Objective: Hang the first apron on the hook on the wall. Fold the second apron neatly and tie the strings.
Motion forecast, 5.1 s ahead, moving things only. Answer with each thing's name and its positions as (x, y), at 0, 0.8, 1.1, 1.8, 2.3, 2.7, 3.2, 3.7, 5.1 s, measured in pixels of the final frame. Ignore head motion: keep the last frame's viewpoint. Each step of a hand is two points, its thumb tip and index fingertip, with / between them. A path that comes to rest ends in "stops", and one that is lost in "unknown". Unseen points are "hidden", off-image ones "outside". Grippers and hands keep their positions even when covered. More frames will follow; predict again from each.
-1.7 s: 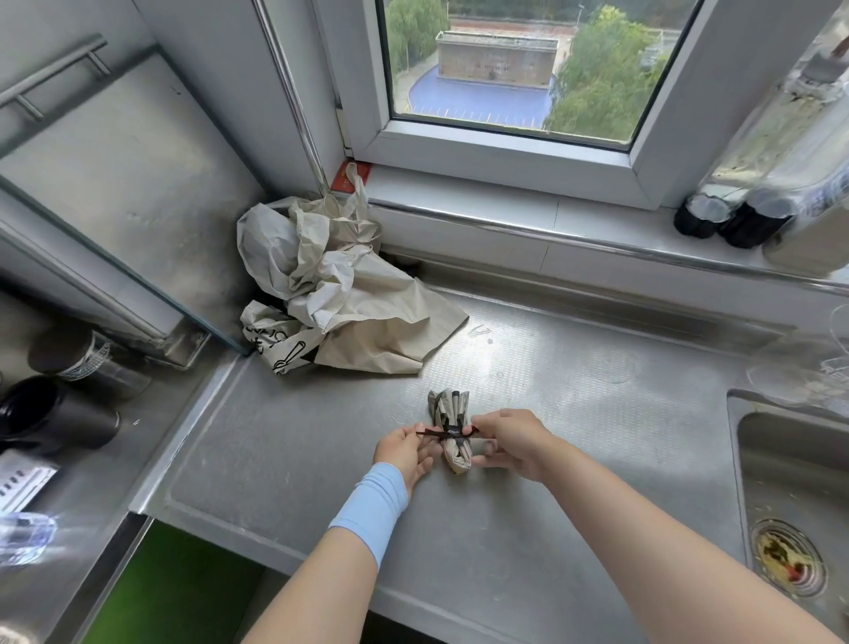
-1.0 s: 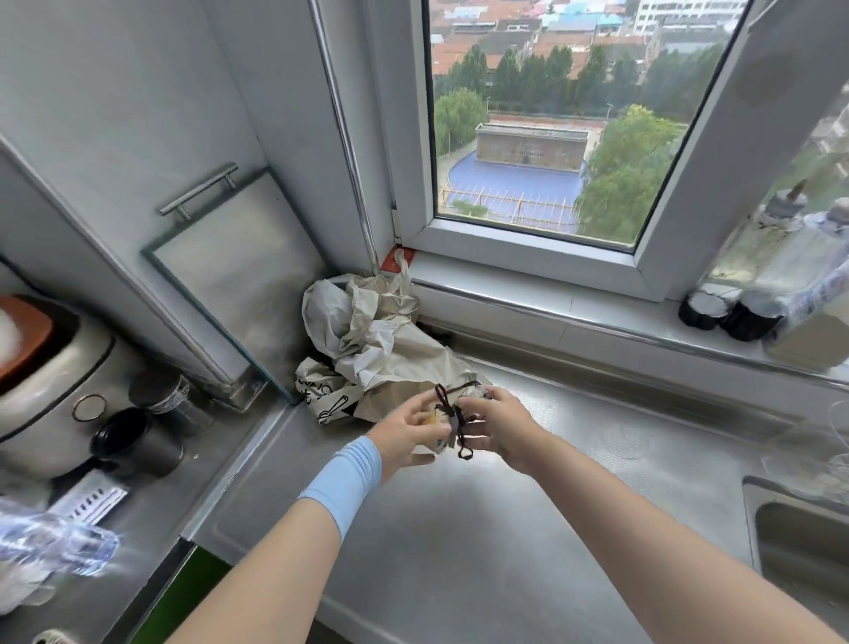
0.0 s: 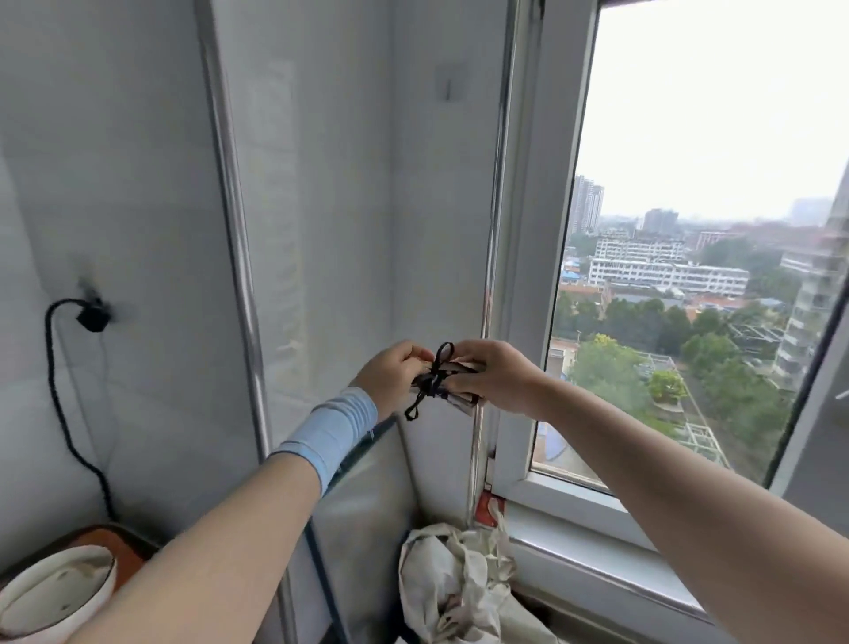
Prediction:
rolled beige apron tied with black strings: (442, 384) (443, 171) (441, 127) (443, 116) (441, 134) (439, 154) (441, 152) (452, 161) (452, 161)
beige apron with utensil print and white strings: (467, 591) (467, 591) (467, 591) (467, 591) (467, 591) (467, 591) (467, 591) (467, 591) outside
left hand: (427, 360)/(438, 364) (433, 141)/(436, 154) (429, 95)/(431, 111) (431, 96)/(429, 110) (428, 113)/(431, 131) (429, 152)/(436, 149) (430, 148)/(427, 123) (456, 314)/(453, 326) (441, 583)/(448, 561)
right hand: (447, 386)/(442, 368) (447, 137)/(440, 150) (447, 93)/(440, 115) (454, 98)/(454, 107) (455, 119)/(453, 126) (450, 130)/(455, 133) (448, 140)/(450, 129) (476, 337)/(467, 338) (489, 591)/(502, 599)

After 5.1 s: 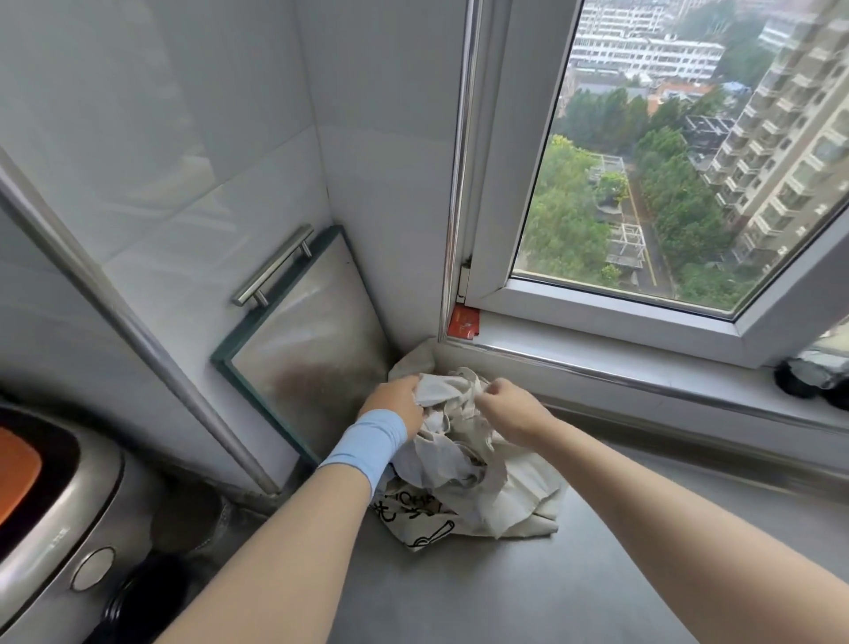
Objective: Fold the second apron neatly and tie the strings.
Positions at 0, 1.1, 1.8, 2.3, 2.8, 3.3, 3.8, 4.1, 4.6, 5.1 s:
beige apron with utensil print and white strings: (471, 451) outside hidden hidden hidden hidden hidden hidden hidden hidden
left hand: (418, 405)/(424, 381) (561, 438)/(570, 433) (562, 385)/(611, 382) unknown
right hand: (473, 406)/(485, 409) (636, 394)/(640, 385) outside unknown

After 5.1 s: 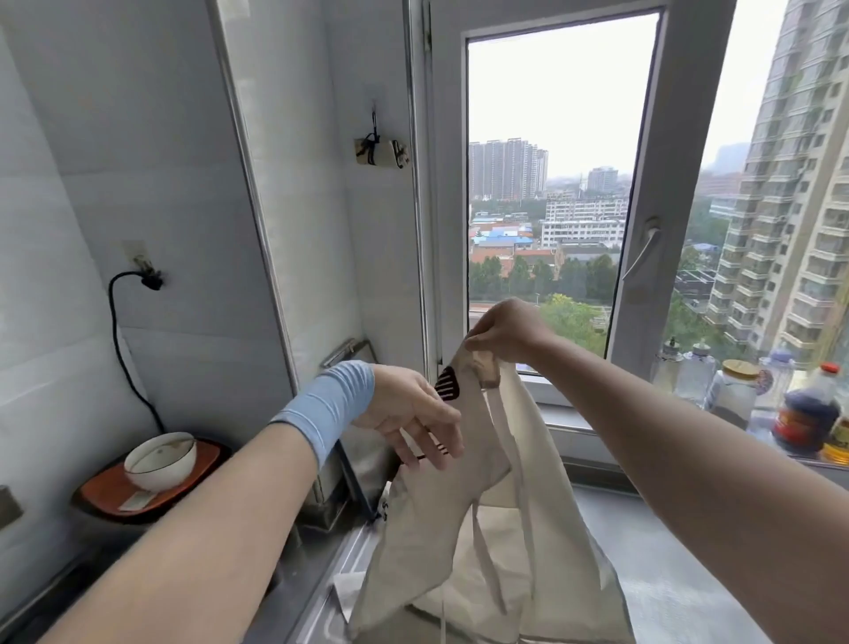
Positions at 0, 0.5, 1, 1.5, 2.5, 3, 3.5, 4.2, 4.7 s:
beige apron with utensil print and white strings: (484, 518) (465, 497) (454, 508) (525, 556) (529, 563) (551, 577) (553, 562) (564, 587) (560, 582)
left hand: (462, 415)/(460, 442) (417, 366)/(423, 376) (387, 432)/(386, 433) (450, 430)/(452, 433) (490, 528)/(486, 523) (530, 551)/(550, 530) (529, 503)/(533, 507) (515, 506)/(532, 509) (490, 487)/(497, 492)
right hand: (463, 344)/(464, 341) (493, 340)/(490, 320) (555, 400)/(556, 405) (609, 433)/(615, 439) (562, 523)/(559, 503) (603, 563)/(586, 548) (581, 528)/(591, 544) (594, 528)/(584, 536) (588, 498)/(576, 498)

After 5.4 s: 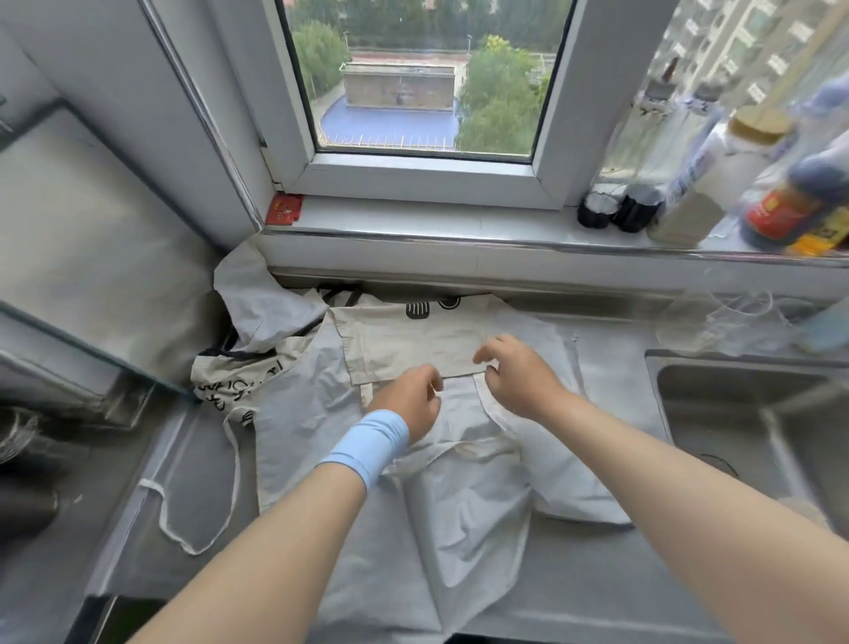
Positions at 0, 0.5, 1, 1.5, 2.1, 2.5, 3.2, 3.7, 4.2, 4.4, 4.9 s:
beige apron with utensil print and white strings: (424, 458) (432, 488) (466, 493) (484, 527) (471, 481) (469, 480) (446, 482) (445, 494) (506, 481) (510, 476) (496, 435)
left hand: (436, 396)/(439, 388) (555, 581)/(535, 550) (507, 513)/(517, 509) (552, 642)/(535, 628) (512, 570)/(470, 478) (373, 517)/(374, 497) (283, 566)/(238, 541) (296, 571)/(295, 517) (515, 534)/(516, 485) (449, 483)/(453, 464) (364, 366)/(371, 361)
right hand: (495, 369)/(476, 363) (593, 549)/(592, 536) (588, 559)/(549, 468) (618, 531)/(569, 498) (551, 547)/(546, 463) (449, 541)/(422, 485) (375, 571)/(366, 512) (386, 549)/(383, 526) (505, 447)/(508, 460) (534, 461)/(536, 455) (404, 326)/(404, 311)

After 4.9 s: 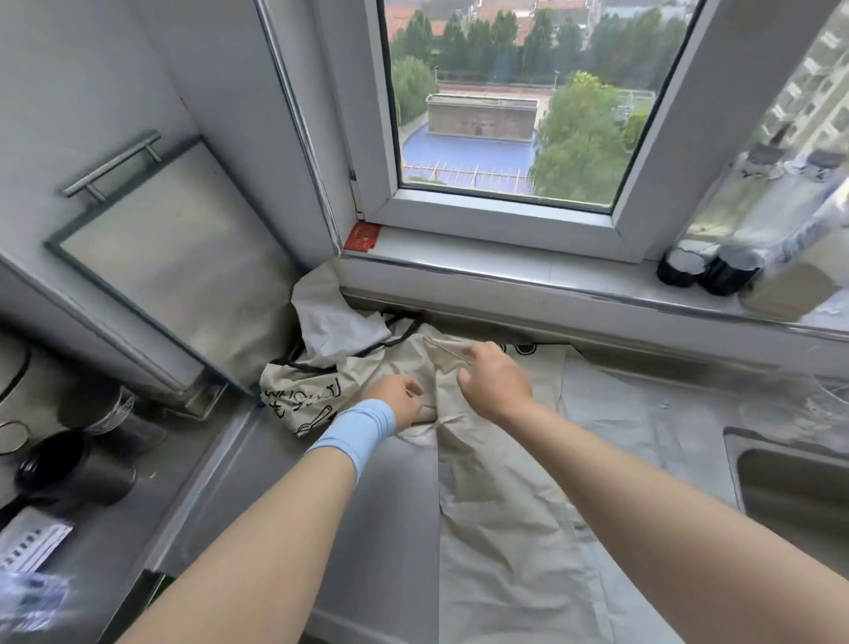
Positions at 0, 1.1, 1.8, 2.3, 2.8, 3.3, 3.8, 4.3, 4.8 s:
beige apron with utensil print and white strings: (544, 498) (505, 440) (516, 480) (539, 485) (523, 471) (515, 454) (502, 449) (475, 428) (481, 437)
left hand: (417, 401)/(424, 396) (446, 344)/(456, 358) (463, 436)/(461, 415) (468, 394)/(476, 365) (447, 362)/(452, 353) (446, 339)/(457, 312) (428, 338)/(428, 344) (420, 340)/(416, 328) (417, 394)/(422, 349)
right hand: (461, 368)/(463, 351) (464, 275)/(460, 285) (479, 403)/(475, 405) (610, 416)/(599, 403) (507, 386)/(508, 372) (464, 364)/(469, 365) (464, 374)/(454, 334) (436, 292)/(423, 285) (445, 404)/(455, 374)

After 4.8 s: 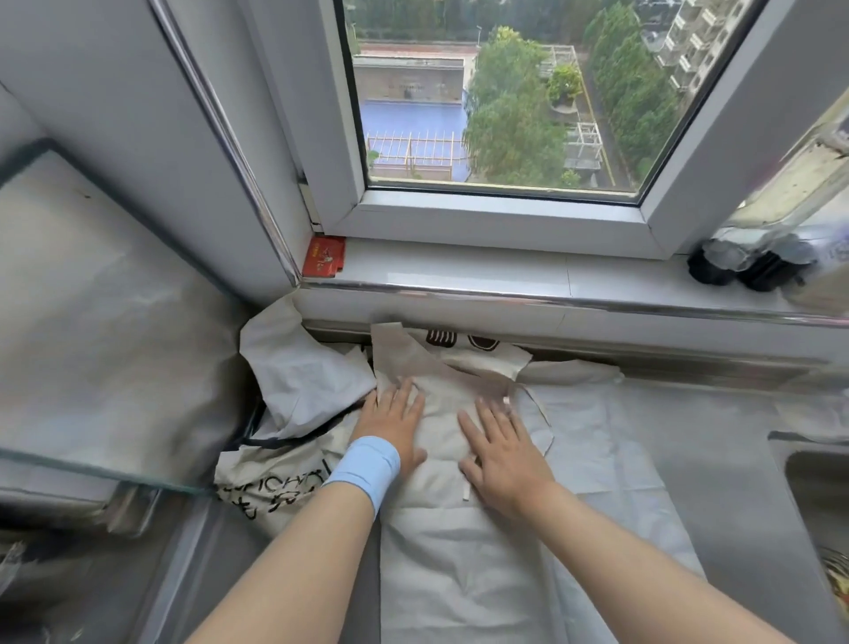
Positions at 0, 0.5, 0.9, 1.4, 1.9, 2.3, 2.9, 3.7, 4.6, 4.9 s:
beige apron with utensil print and white strings: (511, 491) (519, 535) (530, 550) (566, 602) (570, 603) (585, 592) (559, 552) (540, 539) (565, 594) (571, 597)
left hand: (423, 446)/(419, 386) (434, 582)/(427, 536) outside/(459, 588) outside (563, 563)/(558, 524) (554, 440)/(562, 452) (384, 342)/(366, 328) (462, 427)/(451, 407) (541, 563)/(546, 516) outside/(598, 603)
right hand: (461, 456)/(463, 411) (480, 572)/(471, 517) outside/(496, 599) outside (625, 549)/(609, 543) (575, 418)/(576, 420) (529, 397)/(510, 394) (536, 384)/(536, 393) (627, 554)/(629, 539) outside/(754, 600)

